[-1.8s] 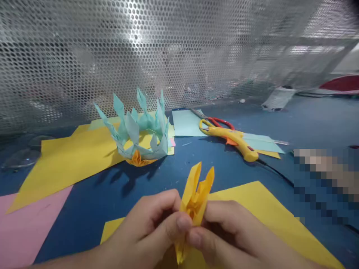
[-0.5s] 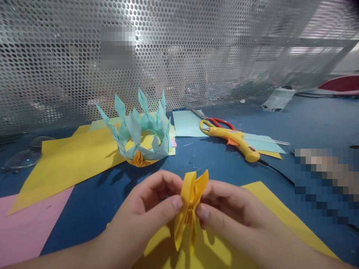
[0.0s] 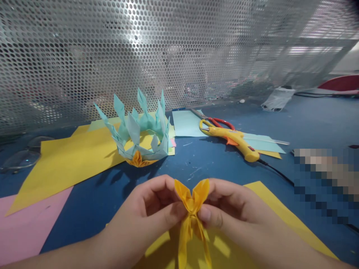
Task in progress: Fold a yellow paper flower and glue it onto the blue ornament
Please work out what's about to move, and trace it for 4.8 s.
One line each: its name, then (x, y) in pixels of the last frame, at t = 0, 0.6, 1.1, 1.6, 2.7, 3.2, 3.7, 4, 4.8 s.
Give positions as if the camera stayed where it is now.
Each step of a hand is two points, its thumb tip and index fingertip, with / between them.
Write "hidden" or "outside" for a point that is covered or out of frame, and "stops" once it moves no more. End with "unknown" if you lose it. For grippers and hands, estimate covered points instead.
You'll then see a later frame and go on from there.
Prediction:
yellow folded paper flower: (192, 214) (192, 215) (179, 199) (174, 190) (167, 178) stops
yellow hot glue gun: (232, 137) (232, 137) (232, 137) (230, 135) (244, 125) (230, 150) (226, 156) (230, 152) (233, 148)
left hand: (206, 203)/(197, 208) (207, 208)/(211, 215) (187, 183)/(178, 193) (183, 179)/(172, 193) (176, 172)/(168, 183) stops
right hand: (192, 208)/(200, 207) (195, 207)/(210, 203) (225, 147)/(229, 141) (240, 143)/(244, 136) (226, 148)/(237, 151) (234, 165)/(236, 167) (235, 167)/(231, 165) (235, 164)/(236, 164) (235, 161)/(241, 163)

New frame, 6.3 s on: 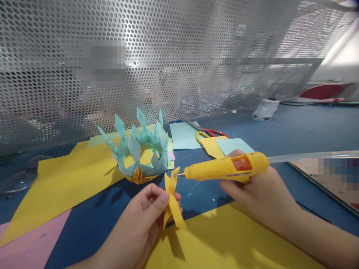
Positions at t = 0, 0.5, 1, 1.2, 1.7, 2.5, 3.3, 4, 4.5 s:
yellow hot glue gun: (230, 168) (229, 178) (230, 177) (233, 169) (230, 180) (229, 179) (232, 171) (236, 170) (236, 169)

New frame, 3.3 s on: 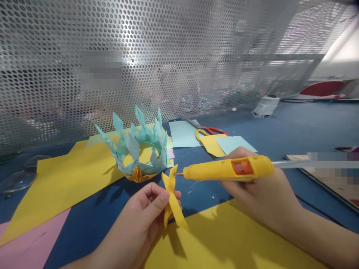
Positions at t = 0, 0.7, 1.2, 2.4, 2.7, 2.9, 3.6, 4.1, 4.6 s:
yellow hot glue gun: (231, 169) (235, 168) (235, 166) (240, 166) (235, 172) (242, 166) (233, 176) (231, 182) (234, 188)
right hand: (233, 168)/(234, 171) (234, 167)/(235, 171) (235, 168)/(236, 171) (237, 166)/(239, 169) (235, 169)/(235, 173) (238, 166)/(241, 170) (235, 171)/(239, 178) (236, 177)/(236, 181) (238, 183)/(240, 186)

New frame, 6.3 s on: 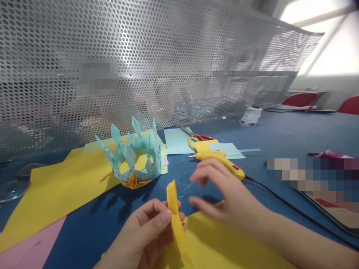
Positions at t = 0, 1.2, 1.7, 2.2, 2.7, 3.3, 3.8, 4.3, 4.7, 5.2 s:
yellow folded paper flower: (176, 217) (183, 226) (181, 225) (180, 229) (178, 222) (179, 220) (181, 223) stops
right hand: (202, 191)/(201, 182) (191, 256)/(200, 240) (193, 251)/(202, 235) (193, 263)/(208, 239) (184, 264)/(189, 180) (186, 237)/(192, 215) (193, 243)/(196, 221) (197, 227)/(191, 229) (196, 225)/(190, 232) (202, 221)/(208, 231)

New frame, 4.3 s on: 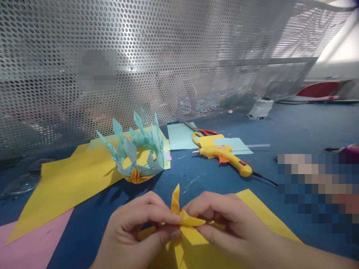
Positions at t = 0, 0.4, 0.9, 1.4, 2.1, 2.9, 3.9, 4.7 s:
yellow folded paper flower: (182, 223) (182, 221) (183, 221) (182, 222) (183, 224) (185, 226) (186, 229) (185, 231)
left hand: (179, 227)/(191, 227) (178, 222)/(187, 222) (185, 222)/(196, 211) (187, 224)/(185, 212) (183, 224)/(193, 226) (182, 232)/(193, 232) (182, 232)/(191, 238) (183, 232)/(189, 242)
right hand: (198, 224)/(192, 225) (198, 222)/(191, 228) (204, 218)/(210, 228) (206, 218)/(209, 228) (198, 219)/(204, 221) (200, 220)/(190, 223) (194, 225)/(199, 235) (197, 225)/(190, 236)

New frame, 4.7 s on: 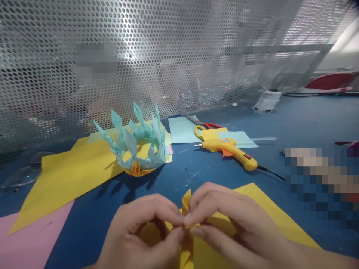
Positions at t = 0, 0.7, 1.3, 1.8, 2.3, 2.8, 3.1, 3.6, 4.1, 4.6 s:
yellow folded paper flower: (187, 226) (188, 219) (189, 218) (187, 215) (187, 209) (187, 212) (188, 217) (187, 216) (190, 224) (187, 221)
left hand: (185, 226)/(192, 237) (186, 222)/(194, 226) (189, 223)/(196, 230) (191, 216)/(191, 223) (186, 218)/(191, 232) (190, 216)/(196, 215) (188, 218)/(192, 225) (191, 219)/(191, 217) (194, 225)/(195, 242) (191, 221)/(193, 237)
right hand: (200, 219)/(194, 231) (203, 214)/(204, 225) (207, 213)/(203, 222) (207, 206)/(200, 218) (208, 207)/(197, 215) (205, 203)/(200, 218) (202, 215)/(198, 227) (205, 211)/(193, 218) (207, 220)/(215, 244) (205, 217)/(201, 249)

